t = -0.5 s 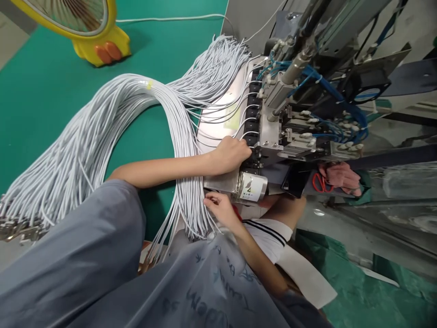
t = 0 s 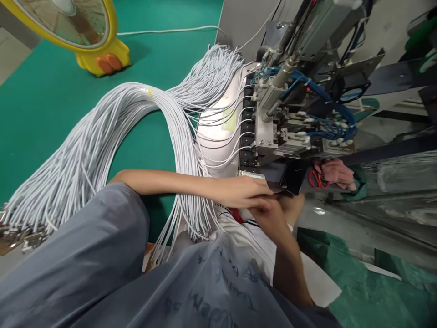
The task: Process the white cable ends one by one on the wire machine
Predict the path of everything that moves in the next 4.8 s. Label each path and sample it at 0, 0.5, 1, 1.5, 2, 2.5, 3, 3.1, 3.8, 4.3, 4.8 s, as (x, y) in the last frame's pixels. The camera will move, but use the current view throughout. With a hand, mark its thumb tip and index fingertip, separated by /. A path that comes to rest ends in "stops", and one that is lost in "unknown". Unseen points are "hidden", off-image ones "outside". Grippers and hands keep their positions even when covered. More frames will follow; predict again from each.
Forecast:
white cable: (258, 200) (270, 182) (268, 184) (266, 176) (260, 164) (260, 164) (259, 164) (259, 164) (246, 154) (240, 151) (240, 151)
white cable: hidden hidden hidden hidden hidden hidden hidden hidden (219, 200) (264, 202) (272, 194)
left hand: (270, 208)/(269, 206) (272, 186)/(273, 191) (269, 186)/(266, 188) (260, 176)/(259, 180) (249, 165)/(251, 166) (249, 166)/(258, 165) (248, 165)/(255, 165) (246, 165)/(251, 166) (239, 160)/(241, 162) (272, 213)/(270, 206) (271, 195)/(273, 199)
right hand: (245, 202)/(243, 206) (274, 182)/(271, 181) (274, 183)/(265, 185) (271, 175)/(266, 185) (267, 165)/(262, 168) (262, 164)/(260, 169) (263, 160)/(262, 169) (263, 160)/(262, 169) (223, 200)/(220, 199) (264, 207)/(265, 207) (279, 196)/(273, 192)

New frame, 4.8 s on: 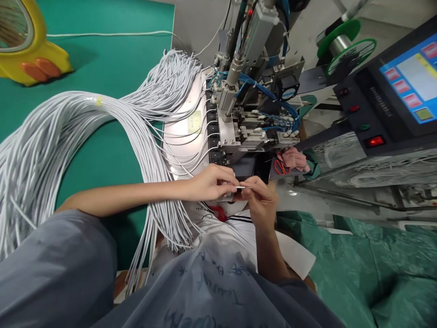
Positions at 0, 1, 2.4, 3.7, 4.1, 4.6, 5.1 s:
white cable: (238, 187) (233, 174) (228, 162) (216, 148) (209, 150) stops
white cable: hidden hidden hidden hidden (192, 200) (228, 204) (243, 188)
left hand: (237, 188)/(241, 191) (231, 175)/(230, 180) (219, 163)/(223, 162) (204, 151)/(207, 155) (228, 178)/(226, 180) (239, 201)/(239, 196) (241, 190)/(243, 194)
right hand: (244, 187)/(239, 184) (238, 170)/(233, 174) (230, 158)/(231, 165) (217, 185)/(214, 191) (192, 204)/(188, 205) (228, 203)/(228, 204) (256, 193)/(244, 184)

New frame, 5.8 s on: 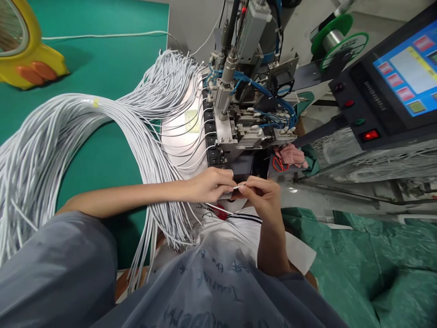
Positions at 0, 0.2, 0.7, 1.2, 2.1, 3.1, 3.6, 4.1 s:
white cable: (237, 187) (235, 186) (234, 176) (233, 170) (226, 160) (222, 158) (208, 148) (208, 148)
white cable: hidden hidden hidden hidden hidden hidden (232, 199) (236, 185)
left hand: (233, 187)/(234, 196) (236, 188)/(234, 194) (232, 178)/(230, 180) (232, 171)/(228, 177) (217, 162)/(225, 159) (206, 159)/(206, 162) (235, 197)/(241, 189) (234, 188)/(235, 189)
right hand: (238, 186)/(237, 190) (240, 182)/(235, 183) (239, 176)/(233, 178) (238, 165)/(232, 171) (230, 158)/(229, 162) (235, 155)/(234, 163) (223, 202)/(222, 202) (239, 187)/(235, 184)

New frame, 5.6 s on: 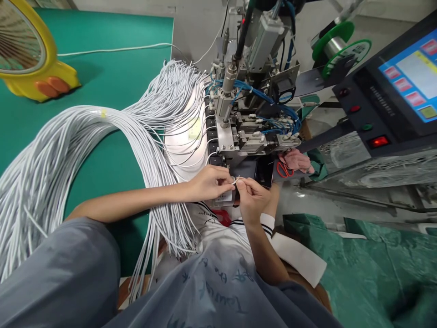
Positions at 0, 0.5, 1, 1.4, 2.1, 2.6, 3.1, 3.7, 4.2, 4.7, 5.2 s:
white cable: (234, 182) (233, 179) (233, 176) (230, 168) (229, 168) (228, 168) (228, 167) (221, 163) (209, 155) stops
white cable: hidden hidden hidden hidden hidden hidden hidden hidden (199, 211) (238, 197) (236, 189)
left hand: (236, 185)/(231, 189) (233, 181)/(225, 185) (231, 176)/(230, 180) (223, 170)/(222, 174) (217, 171)/(225, 168) (217, 170)/(226, 167) (219, 170)/(226, 167) (206, 164)/(206, 168) (230, 195)/(230, 193) (238, 194)/(227, 195) (236, 190)/(237, 196)
right hand: (239, 179)/(233, 181) (237, 176)/(233, 181) (237, 171)/(236, 183) (233, 166)/(231, 173) (231, 165)/(231, 169) (231, 165)/(231, 169) (230, 162)/(230, 167) (242, 165)/(239, 172) (198, 211)/(192, 209) (240, 198)/(239, 196) (239, 189)/(237, 191)

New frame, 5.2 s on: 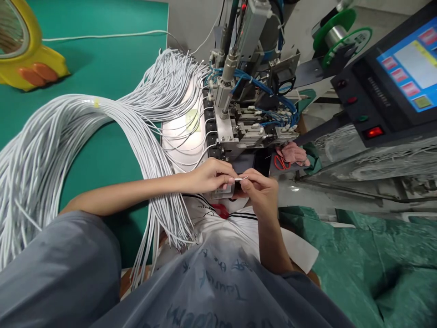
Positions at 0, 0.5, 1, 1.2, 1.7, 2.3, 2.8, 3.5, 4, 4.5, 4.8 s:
white cable: (237, 179) (236, 175) (235, 172) (230, 158) (228, 160) (228, 160) (228, 159) (228, 160) (229, 159) (228, 158) (223, 159)
left hand: (237, 180)/(238, 186) (235, 177)/(234, 183) (237, 174)/(232, 179) (224, 161)/(222, 166) (220, 161)/(223, 161) (219, 161)/(225, 160) (218, 161)/(224, 160) (218, 162)/(224, 160) (218, 161)/(223, 160) (216, 162)/(222, 160) (207, 159)/(206, 165)
right hand: (241, 179)/(238, 181) (241, 175)/(237, 177) (240, 167)/(235, 170) (238, 161)/(234, 161) (231, 156)/(230, 160) (231, 156)/(230, 160) (231, 156)/(231, 162) (232, 154)/(231, 162) (230, 154)/(229, 161) (229, 153)/(231, 162) (231, 150)/(234, 162)

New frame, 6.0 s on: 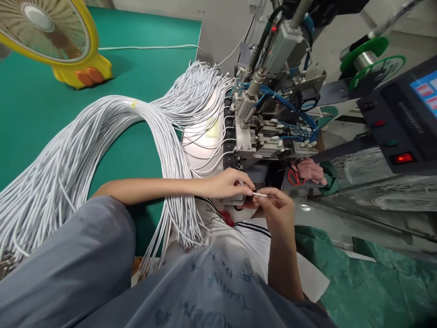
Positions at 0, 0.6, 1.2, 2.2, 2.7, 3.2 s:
white cable: (257, 194) (254, 186) (248, 184) (241, 165) stops
left hand: (253, 193)/(253, 193) (252, 188)/(255, 192) (251, 188)/(243, 187) (236, 166)/(230, 172) (234, 167)/(240, 165) (234, 168)/(239, 167)
right hand: (257, 196)/(256, 194) (258, 187)/(253, 186) (254, 180)/(248, 183) (247, 166)/(244, 168) (245, 165)/(244, 169) (244, 164)/(244, 169)

